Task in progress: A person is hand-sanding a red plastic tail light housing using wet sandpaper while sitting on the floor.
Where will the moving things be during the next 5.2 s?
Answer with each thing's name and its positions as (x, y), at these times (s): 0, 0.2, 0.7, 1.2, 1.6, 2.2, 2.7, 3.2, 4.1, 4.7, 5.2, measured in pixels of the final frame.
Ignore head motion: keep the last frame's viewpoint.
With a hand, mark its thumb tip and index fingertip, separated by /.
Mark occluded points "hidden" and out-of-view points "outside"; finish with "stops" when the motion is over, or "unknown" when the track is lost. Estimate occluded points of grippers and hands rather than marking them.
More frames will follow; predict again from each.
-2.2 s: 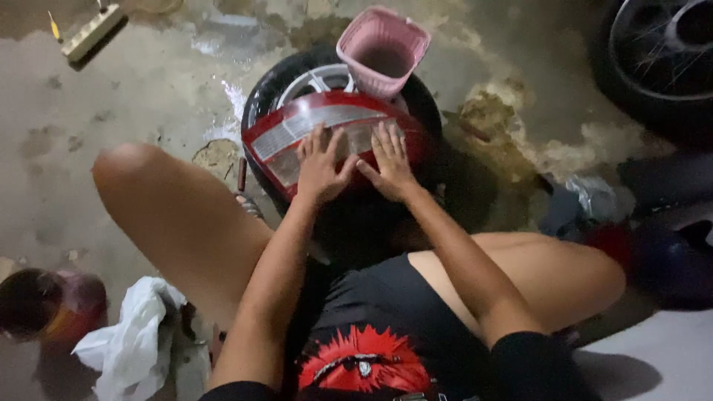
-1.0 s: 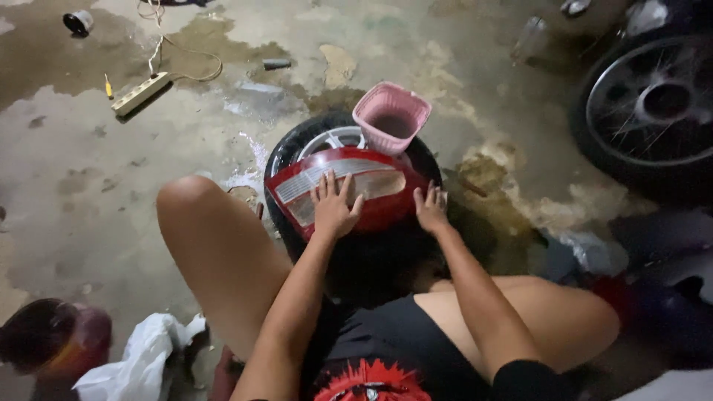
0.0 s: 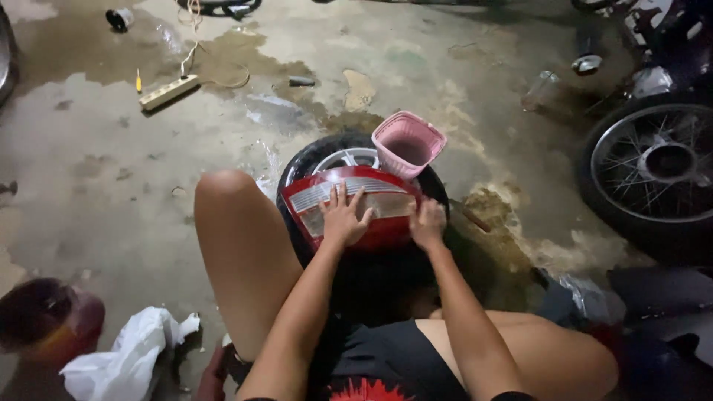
small piece of wet sandpaper: (429, 211) (387, 198) (409, 205) (438, 228) (361, 201) (395, 200) (435, 225) (425, 209) (437, 215) (393, 196) (381, 199)
left hand: (372, 211)/(364, 189) (369, 210)/(360, 188) (364, 208)/(357, 189) (352, 208)/(346, 190) (336, 208)/(331, 187) (339, 208)/(337, 187) (337, 201)/(333, 183) (330, 197)/(328, 179) (327, 197)/(324, 180) stops
right hand: (410, 204)/(422, 197) (358, 216)/(371, 191) (386, 208)/(390, 193) (429, 212)/(435, 216) (340, 224)/(343, 198) (376, 208)/(378, 193) (412, 215)/(432, 213) (394, 213)/(402, 195) (421, 212)/(424, 204) (370, 207)/(380, 185) (349, 220)/(366, 193)

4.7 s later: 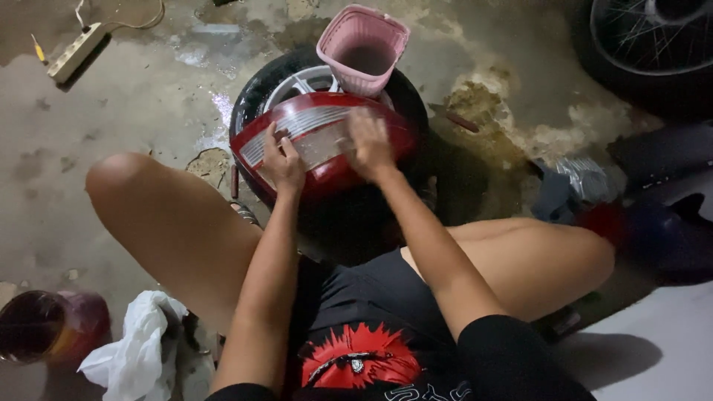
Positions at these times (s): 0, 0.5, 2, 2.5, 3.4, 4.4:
small piece of wet sandpaper: (364, 123) (349, 131) (424, 145) (403, 112) (430, 139) (403, 122)
left hand: (285, 139)/(275, 120) (285, 139)/(273, 121) (324, 146)/(303, 126) (332, 161)/(312, 131) (337, 164)/(315, 134) (359, 185)/(331, 141)
right hand: (341, 142)/(347, 113) (317, 163)/(331, 126) (401, 128)/(412, 126) (397, 105)/(400, 89) (428, 123)/(435, 133) (365, 126)/(388, 103)

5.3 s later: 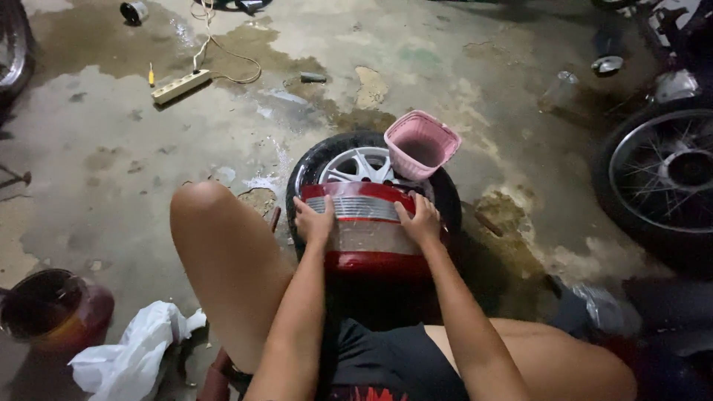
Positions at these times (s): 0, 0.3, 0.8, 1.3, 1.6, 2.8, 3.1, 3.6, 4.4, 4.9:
red tail light housing: (371, 228) (368, 235) (377, 232) (378, 230) (383, 231) (394, 221) (392, 222) (394, 215) (394, 214) (397, 220)
small piece of wet sandpaper: (421, 203) (430, 211) (444, 223) (457, 235) (426, 210) (345, 180) (451, 212) (378, 172) (354, 178) (339, 182)
left hand: (333, 197)/(296, 196) (324, 196)/(307, 201) (315, 194)/(302, 201) (314, 193)/(313, 195) (330, 193)/(323, 192) (303, 190)/(327, 190) (308, 185)/(333, 185) (305, 182)/(333, 184) (312, 178)/(334, 180) (298, 181)/(335, 185)
right hand: (393, 204)/(411, 197) (401, 208)/(416, 205) (458, 228)/(458, 236) (431, 218)/(451, 220) (406, 210)/(415, 199) (327, 194)/(331, 175) (443, 193)/(448, 204) (346, 179)/(359, 163) (448, 206)/(452, 210) (317, 199)/(323, 180)

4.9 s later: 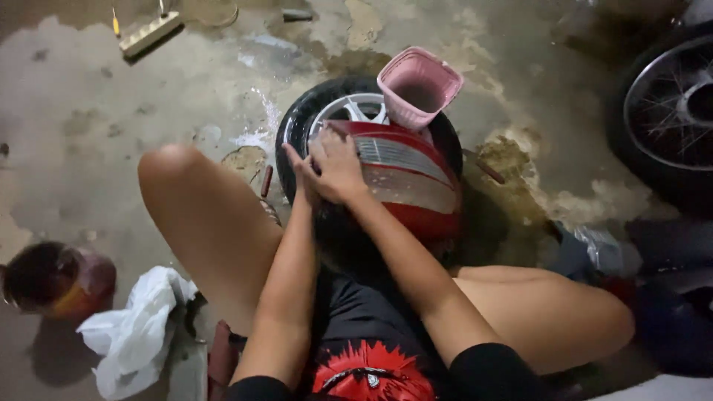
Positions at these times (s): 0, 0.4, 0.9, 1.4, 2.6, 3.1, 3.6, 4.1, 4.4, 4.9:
small piece of wet sandpaper: (328, 143) (421, 146) (381, 142) (328, 137) (326, 132) (397, 148) (448, 160) (357, 132) (374, 136) (400, 141)
left hand: (283, 142)/(325, 145) (291, 138)/(316, 139) (308, 143)/(322, 141) (295, 143)/(313, 142) (298, 141)/(325, 141) (329, 148)/(325, 149) (325, 142)/(327, 143) (315, 143)/(332, 136) (313, 142)/(330, 142) (301, 146)/(331, 144)
right hand: (304, 163)/(310, 141) (407, 146)/(410, 132) (452, 148)/(453, 150) (304, 158)/(311, 137) (296, 157)/(313, 131) (449, 156)/(454, 162) (432, 167)/(438, 146) (332, 147)/(339, 125) (466, 177)/(464, 169) (381, 144)/(383, 128)

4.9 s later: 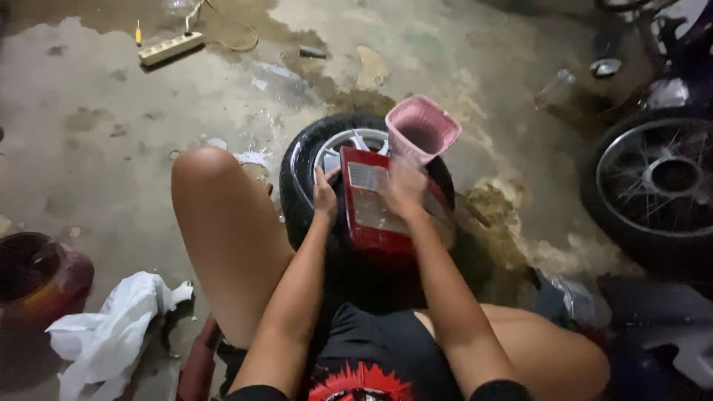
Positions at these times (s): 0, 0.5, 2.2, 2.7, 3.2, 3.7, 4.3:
small piece of wet sandpaper: (405, 172) (407, 169) (439, 196) (356, 171) (347, 162) (338, 153) (437, 187)
left hand: (316, 163)/(342, 166) (309, 164)/(336, 167) (310, 161)/(336, 162) (301, 160)/(334, 163) (309, 154)/(335, 158) (318, 166)/(307, 156) (338, 168)/(331, 171)
right hand: (388, 172)/(391, 158) (387, 172)/(396, 155) (430, 194)/(428, 178) (339, 192)/(342, 164) (456, 195)/(452, 200) (311, 171)/(324, 156) (424, 190)/(424, 170)

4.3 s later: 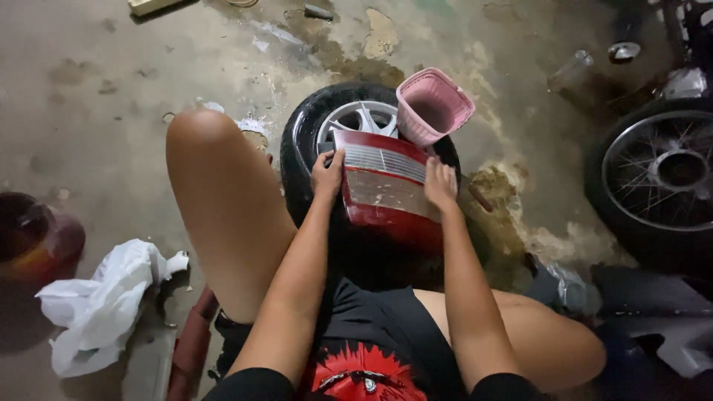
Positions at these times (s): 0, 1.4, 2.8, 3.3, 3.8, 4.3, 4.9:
small piece of wet sandpaper: (443, 174) (409, 162) (380, 160) (372, 154) (402, 165) (428, 174) (365, 158)
left hand: (344, 149)/(335, 151) (338, 145)/(337, 155) (313, 151)/(337, 156) (316, 151)/(338, 156) (316, 147)/(335, 153) (314, 148)/(339, 153) (310, 149)/(335, 155)
right hand: (430, 176)/(432, 155) (371, 174)/(391, 150) (345, 172)/(367, 149) (346, 162)/(359, 145) (463, 194)/(460, 211) (399, 184)/(421, 159) (331, 161)/(349, 145)

